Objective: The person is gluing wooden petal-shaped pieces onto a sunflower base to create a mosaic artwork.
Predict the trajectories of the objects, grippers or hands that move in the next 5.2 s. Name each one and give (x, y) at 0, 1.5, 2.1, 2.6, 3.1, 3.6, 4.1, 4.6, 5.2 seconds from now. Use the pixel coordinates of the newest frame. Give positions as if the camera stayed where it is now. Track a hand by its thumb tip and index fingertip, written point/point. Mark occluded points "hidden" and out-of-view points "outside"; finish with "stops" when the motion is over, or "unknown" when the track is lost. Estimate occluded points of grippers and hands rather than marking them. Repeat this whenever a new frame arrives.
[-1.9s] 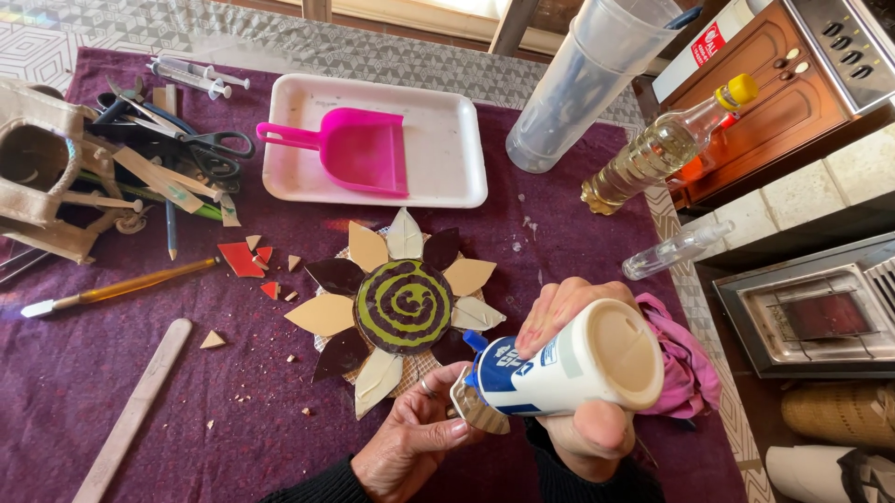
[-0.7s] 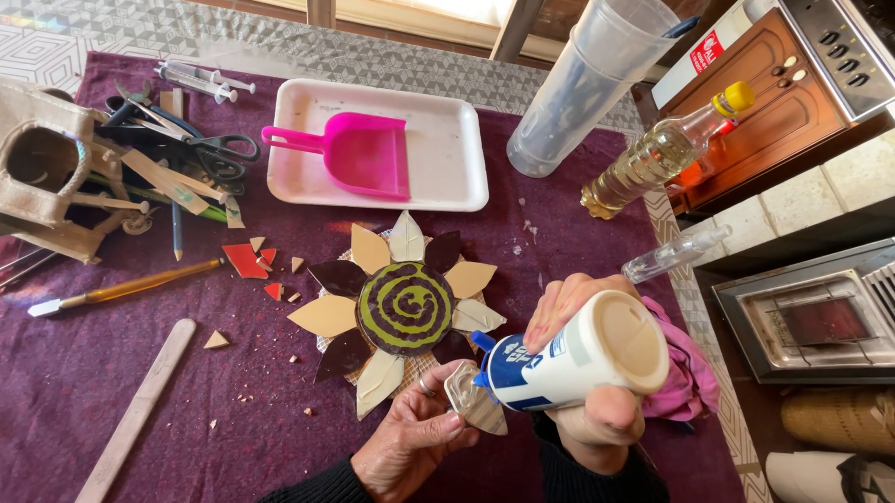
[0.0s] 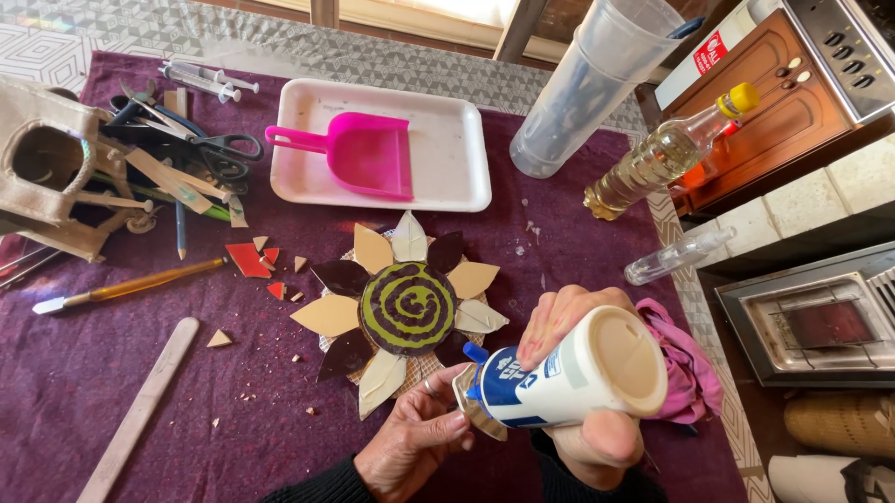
white glue bottle with blue nozzle: (562, 374) (583, 361) (566, 372) (577, 358) (577, 356) (566, 363) (559, 372) (565, 362) (567, 366)
right hand: (632, 452)/(568, 329) (650, 422)/(589, 310) (630, 447)/(571, 325) (633, 412)/(584, 310) (620, 399)/(586, 309) (613, 409)/(572, 315) (617, 441)/(560, 324) (613, 411)/(569, 313) (627, 423)/(575, 313)

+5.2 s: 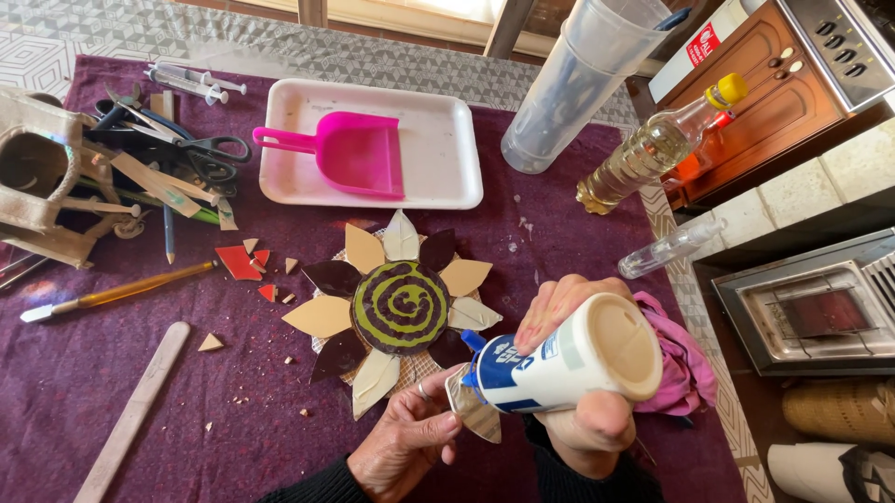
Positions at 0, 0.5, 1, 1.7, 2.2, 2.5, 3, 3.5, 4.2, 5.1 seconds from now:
white glue bottle with blue nozzle: (559, 363) (560, 372) (560, 369) (549, 374) (559, 370) (572, 361) (578, 300) (578, 312) (618, 313) (607, 317)
tan petal piece: (471, 408) (467, 407) (464, 392) (456, 387) (461, 389) (464, 391) (462, 388) (454, 393) (400, 371) (417, 375)
left hand: (459, 413)/(472, 366) (459, 413)/(474, 369) (454, 405)/(466, 360) (452, 401)/(459, 354) (452, 404)/(460, 355) (452, 406)/(462, 355) (448, 406)/(459, 352) (437, 410)/(452, 362) (400, 407)/(395, 362) (440, 391)/(404, 390)
right hand: (617, 419)/(569, 312) (630, 443)/(562, 323) (618, 432)/(564, 323) (596, 435)/(553, 327) (606, 427)/(564, 322) (619, 395)/(576, 309) (653, 245)/(592, 258) (606, 271)/(584, 275) (589, 299)/(612, 264) (450, 437)/(458, 392)

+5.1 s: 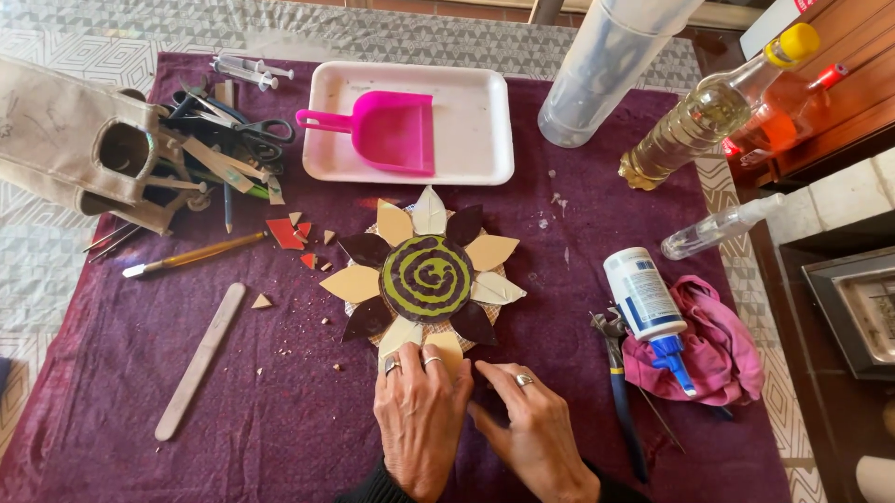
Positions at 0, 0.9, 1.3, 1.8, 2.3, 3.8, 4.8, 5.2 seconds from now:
left hand: (465, 362)/(430, 358) (438, 407)/(442, 366) (437, 399)/(440, 366) (438, 397)/(439, 360) (441, 401)/(440, 357) (444, 400)/(440, 365) (450, 400)/(443, 358) (453, 402)/(447, 360)
right hand: (473, 407)/(482, 364) (457, 389)/(459, 354) (454, 383)/(450, 355) (454, 385)/(449, 351) (469, 397)/(455, 346) (455, 399)/(444, 355) (472, 391)/(449, 344) (468, 396)/(452, 347)

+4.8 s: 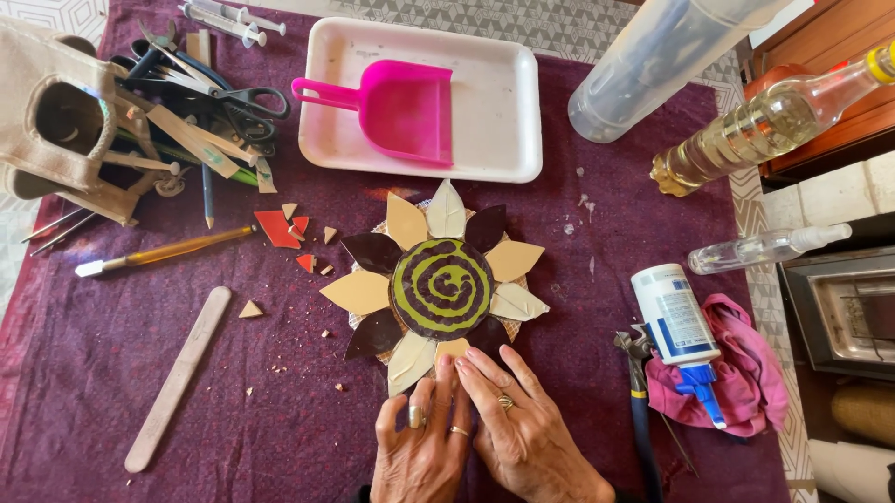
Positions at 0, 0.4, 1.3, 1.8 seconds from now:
clear plastic bottle of yellowish drink: (755, 133) (755, 133) (831, 168) (796, 163)
yellow bottle cap: (887, 61) (887, 61) (887, 61) (872, 126)
left hand: (460, 417)/(455, 371) (462, 419)/(459, 373) (781, 212)/(780, 117) (784, 197)/(787, 124)
right hand: (486, 410)/(468, 361) (482, 415)/(471, 364) outside (852, 133)/(863, 125)

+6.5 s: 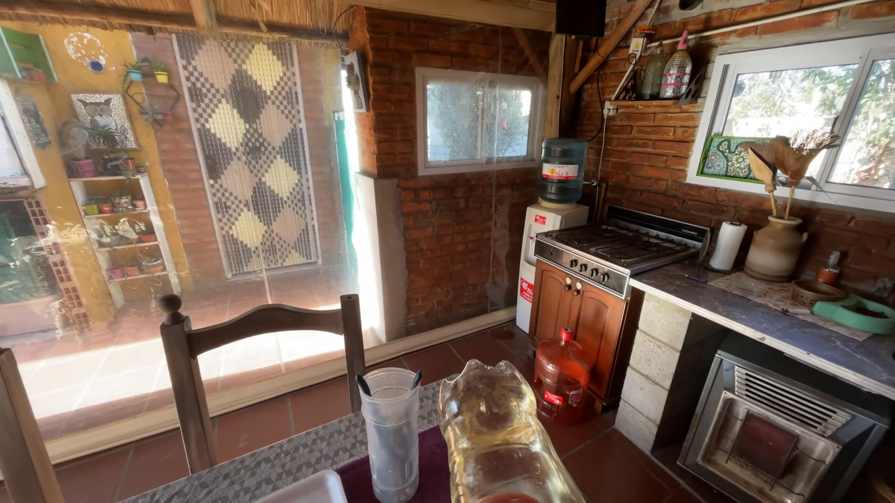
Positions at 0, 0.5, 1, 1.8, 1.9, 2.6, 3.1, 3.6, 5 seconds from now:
clear plastic bottle of yellowish drink: hidden hidden hidden (478, 455) (479, 461) (455, 459) stops
yellow bottle cap: hidden hidden outside (483, 409) (483, 419) (476, 412) (445, 413) stops

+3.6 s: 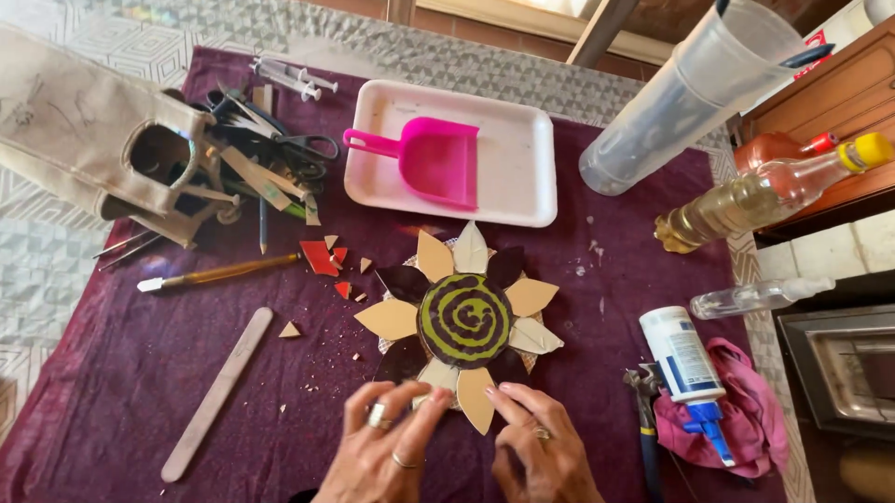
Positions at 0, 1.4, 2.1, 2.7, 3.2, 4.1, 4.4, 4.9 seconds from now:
white glue bottle with blue nozzle: (682, 358) (682, 358) (679, 370) (737, 385) (769, 383) (719, 355) (804, 405) (693, 393)
cream petal piece with green back: (438, 377) (438, 377) (431, 396) (431, 395) (414, 415) (428, 412) (484, 420) (508, 383)
left hand: (415, 424)/(432, 389) (441, 418)/(400, 384) (445, 420)/(405, 385) (442, 422)/(406, 394) (422, 438)/(393, 407) (406, 424)/(432, 420) (464, 430)/(495, 430) (493, 392)/(530, 393)
right hand: (498, 433)/(504, 431) (672, 387)/(727, 356) (647, 382)/(708, 350) (717, 385)/(758, 347) (769, 395)/(777, 345) (727, 366)/(710, 319) (824, 428)/(815, 367) (669, 406)/(742, 341)

